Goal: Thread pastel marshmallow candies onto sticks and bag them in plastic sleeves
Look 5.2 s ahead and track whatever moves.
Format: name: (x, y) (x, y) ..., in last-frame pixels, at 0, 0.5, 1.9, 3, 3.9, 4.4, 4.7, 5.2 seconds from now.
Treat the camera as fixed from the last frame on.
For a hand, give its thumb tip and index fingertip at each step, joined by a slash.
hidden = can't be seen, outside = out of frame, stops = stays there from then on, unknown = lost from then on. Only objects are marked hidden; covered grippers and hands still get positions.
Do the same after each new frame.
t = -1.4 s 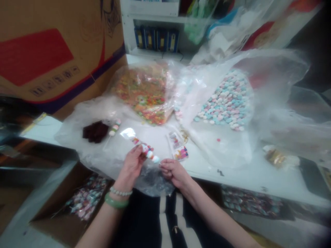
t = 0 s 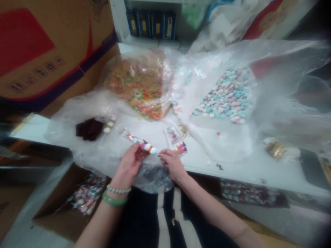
marshmallow candy skewer: (147, 147) (145, 149) (132, 156) (148, 146) (145, 141) (142, 141) (138, 141) (132, 147)
clear printed plastic sleeve: (135, 140) (135, 140) (121, 151) (143, 142) (142, 138) (141, 139) (136, 139) (130, 145)
left hand: (140, 141)/(142, 143) (140, 143)/(140, 140) (113, 145)/(126, 140) (146, 139)/(148, 141) (152, 147)/(150, 150) (153, 148)/(155, 148) (150, 144)/(151, 148) (144, 145)/(145, 151)
right hand: (159, 156)/(158, 157) (157, 160)/(154, 163) (142, 166)/(146, 165) (153, 155)/(153, 158) (158, 153)/(154, 150) (156, 154)/(150, 152) (150, 155)/(148, 153) (148, 158)/(144, 155)

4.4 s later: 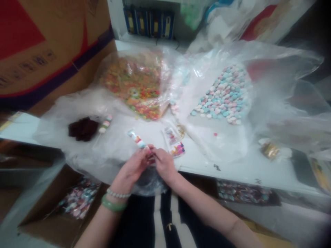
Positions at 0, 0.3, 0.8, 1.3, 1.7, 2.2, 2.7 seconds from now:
marshmallow candy skewer: (140, 142) (135, 141) (129, 148) (138, 152) (162, 139) (144, 136) (148, 136)
clear printed plastic sleeve: (138, 140) (134, 139) (127, 146) (136, 150) (162, 137) (145, 135) (148, 135)
left hand: (151, 149)/(153, 149) (148, 144)/(149, 149) (142, 146)/(142, 152) (146, 158)/(149, 153) (157, 150)/(155, 156) (145, 144)/(142, 150) (150, 146)/(147, 150)
right hand: (154, 155)/(147, 153) (147, 156)/(145, 154) (145, 160)/(141, 156) (143, 158)/(144, 163) (153, 147)/(156, 144) (182, 131)/(178, 132) (186, 130)/(186, 130)

